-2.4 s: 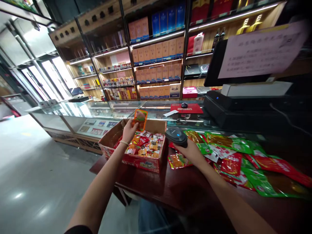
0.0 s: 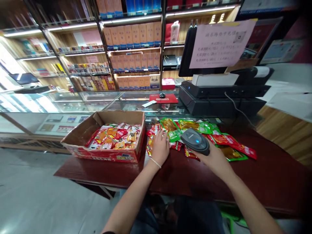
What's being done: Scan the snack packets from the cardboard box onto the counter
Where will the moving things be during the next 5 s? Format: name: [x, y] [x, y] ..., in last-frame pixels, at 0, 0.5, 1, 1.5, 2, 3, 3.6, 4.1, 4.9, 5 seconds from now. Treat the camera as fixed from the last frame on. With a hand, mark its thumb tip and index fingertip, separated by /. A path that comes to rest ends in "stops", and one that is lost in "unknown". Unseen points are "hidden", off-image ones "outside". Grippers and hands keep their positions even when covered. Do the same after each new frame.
handheld barcode scanner: [195, 141] [155, 128] [134, 132] [141, 130] [166, 129] [215, 150] [200, 153] [229, 150] [234, 147] [224, 143]
red-edged orange snack packet: hidden hidden [111, 134] [108, 124] [119, 125] [174, 138] [172, 140] [196, 125] [194, 138] [194, 138]
left hand: [169, 141]/[171, 133] [116, 126]/[119, 123] [109, 141]/[109, 138] [104, 122]/[101, 125] [123, 117]/[124, 117] [179, 135]/[177, 131] [174, 136]/[173, 134] [191, 130]/[194, 125] [198, 138]/[198, 131] [191, 134]/[192, 127]
right hand: [193, 150]/[195, 138] [153, 137]/[154, 132] [134, 140]/[135, 136] [140, 138]/[141, 133] [165, 139]/[165, 133] [211, 157]/[211, 149] [197, 159]/[196, 148] [224, 156]/[224, 149] [226, 153]/[226, 147] [216, 150]/[217, 143]

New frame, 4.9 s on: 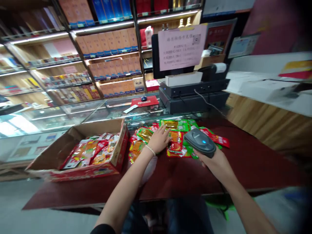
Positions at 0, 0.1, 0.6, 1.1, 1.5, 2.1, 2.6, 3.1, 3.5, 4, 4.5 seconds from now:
handheld barcode scanner: [200, 142] [192, 140] [131, 138] [108, 136] [108, 136] [129, 135] [166, 145] [168, 150] [197, 148] [205, 154] [181, 146]
red-edged orange snack packet: hidden hidden hidden hidden [98, 146] [100, 130] [144, 138] [144, 140] [160, 138] [174, 148] [167, 149]
left hand: [172, 138]/[173, 131] [164, 135]/[166, 128] [90, 141]/[92, 139] [93, 151]/[90, 148] [92, 155]/[92, 152] [99, 136]/[99, 134] [144, 141]/[144, 142] [143, 144]/[142, 142] [157, 144]/[159, 141] [173, 159]/[173, 150] [146, 142]/[149, 137]
right hand: [193, 149]/[195, 143] [185, 148]/[187, 141] [127, 148]/[130, 143] [108, 145]/[111, 140] [107, 145]/[110, 140] [127, 144]/[130, 134] [162, 152]/[166, 143] [166, 158]/[167, 149] [191, 154]/[195, 150] [199, 160]/[204, 158] [175, 154]/[179, 145]

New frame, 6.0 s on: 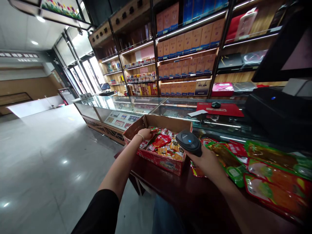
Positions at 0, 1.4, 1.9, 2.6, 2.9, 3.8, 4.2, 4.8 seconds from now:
handheld barcode scanner: [189, 142] [298, 216] [287, 224] outside outside [217, 155] [222, 156] [274, 173]
red-edged orange snack packet: [154, 131] [219, 153] [213, 156] [229, 193] [226, 194] stops
small orange snack packet: hidden hidden hidden hidden hidden [178, 138] [176, 137] [208, 131]
left hand: [152, 137]/[152, 135] [232, 159]/[222, 152] [222, 160]/[214, 153] [241, 211]/[242, 204] [231, 197]/[238, 192] [177, 142]/[178, 138] [175, 141]/[174, 139] [202, 129]/[199, 128]
right hand: [186, 151]/[188, 147] [292, 228]/[300, 209] outside/[285, 218] outside [298, 231]/[298, 215] [210, 164]/[212, 153] [215, 166]/[216, 155] [258, 180]/[257, 177]

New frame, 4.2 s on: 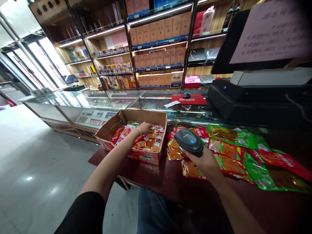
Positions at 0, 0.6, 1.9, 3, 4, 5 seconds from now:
handheld barcode scanner: [189, 141] [223, 148] [229, 177] [191, 142] [176, 133] [240, 152]
small orange snack packet: [153, 129] [176, 120] [186, 151] [190, 161] stops
white and red snack packet: [126, 133] [126, 133] [126, 133] hidden [132, 124] [191, 132]
left hand: [152, 133]/[152, 131] [171, 120]/[169, 119] [186, 142]/[188, 144] [141, 125]/[142, 123] [134, 121]/[133, 123] [196, 136]/[190, 139]
right hand: [184, 151]/[185, 141] [213, 156]/[213, 153] [226, 189]/[222, 171] [186, 152]/[186, 150] [173, 143]/[173, 138] [235, 162]/[233, 149]

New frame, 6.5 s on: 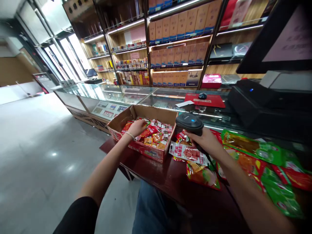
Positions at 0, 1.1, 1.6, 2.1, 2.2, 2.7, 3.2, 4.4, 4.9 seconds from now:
handheld barcode scanner: [190, 123] [238, 126] [248, 147] [235, 152] [236, 153] [250, 150] [254, 149] [197, 128] [212, 126]
long red snack packet: [147, 131] [180, 108] [195, 135] [192, 134] [191, 133] [202, 141] [205, 147] [196, 161] [196, 161]
red-edged orange snack packet: hidden hidden hidden hidden hidden hidden hidden [157, 136] [159, 112]
left hand: [147, 127]/[147, 125] [184, 109]/[182, 108] [202, 136]/[197, 134] [197, 136]/[195, 137] [197, 135]/[195, 136] [199, 145]/[204, 141] [205, 146]/[209, 143] [156, 141]/[156, 136] [155, 111]/[152, 113]
right hand: [184, 133]/[189, 134] [228, 135]/[233, 139] [240, 153]/[242, 155] [230, 160]/[229, 152] [231, 158]/[231, 152] [241, 155]/[243, 158] [242, 154]/[246, 160] [190, 136]/[195, 140] [204, 135]/[211, 142]

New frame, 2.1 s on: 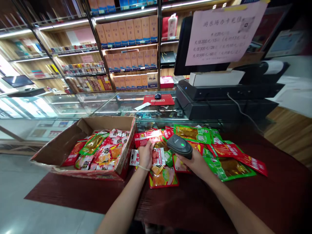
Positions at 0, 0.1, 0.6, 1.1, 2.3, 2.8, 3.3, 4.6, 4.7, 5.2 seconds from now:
handheld barcode scanner: [179, 146] [180, 146] [188, 140] [189, 140] [143, 134] [154, 129] [196, 129] [176, 151] [179, 147] [213, 131]
long red snack packet: [148, 137] [147, 137] [158, 141] [160, 147] [155, 164] stops
red-edged orange snack packet: hidden hidden hidden hidden [114, 150] [103, 124] [155, 124] [144, 150] [145, 150] [175, 140]
left hand: [151, 139]/[150, 140] [150, 138]/[150, 139] [154, 147]/[158, 142] [159, 147]/[161, 142] [114, 155]/[115, 150] [100, 124]/[97, 126] [149, 131]/[146, 127] [150, 143]/[150, 146] [151, 142]/[151, 146] [171, 140]/[173, 135]
right hand: [176, 154]/[176, 147] [177, 153]/[178, 146] [182, 148]/[186, 148] [182, 147]/[187, 151] [137, 144]/[145, 146] [149, 140]/[157, 144] [188, 137]/[192, 143] [173, 162]/[174, 155] [175, 157]/[177, 154] [205, 137]/[204, 142]

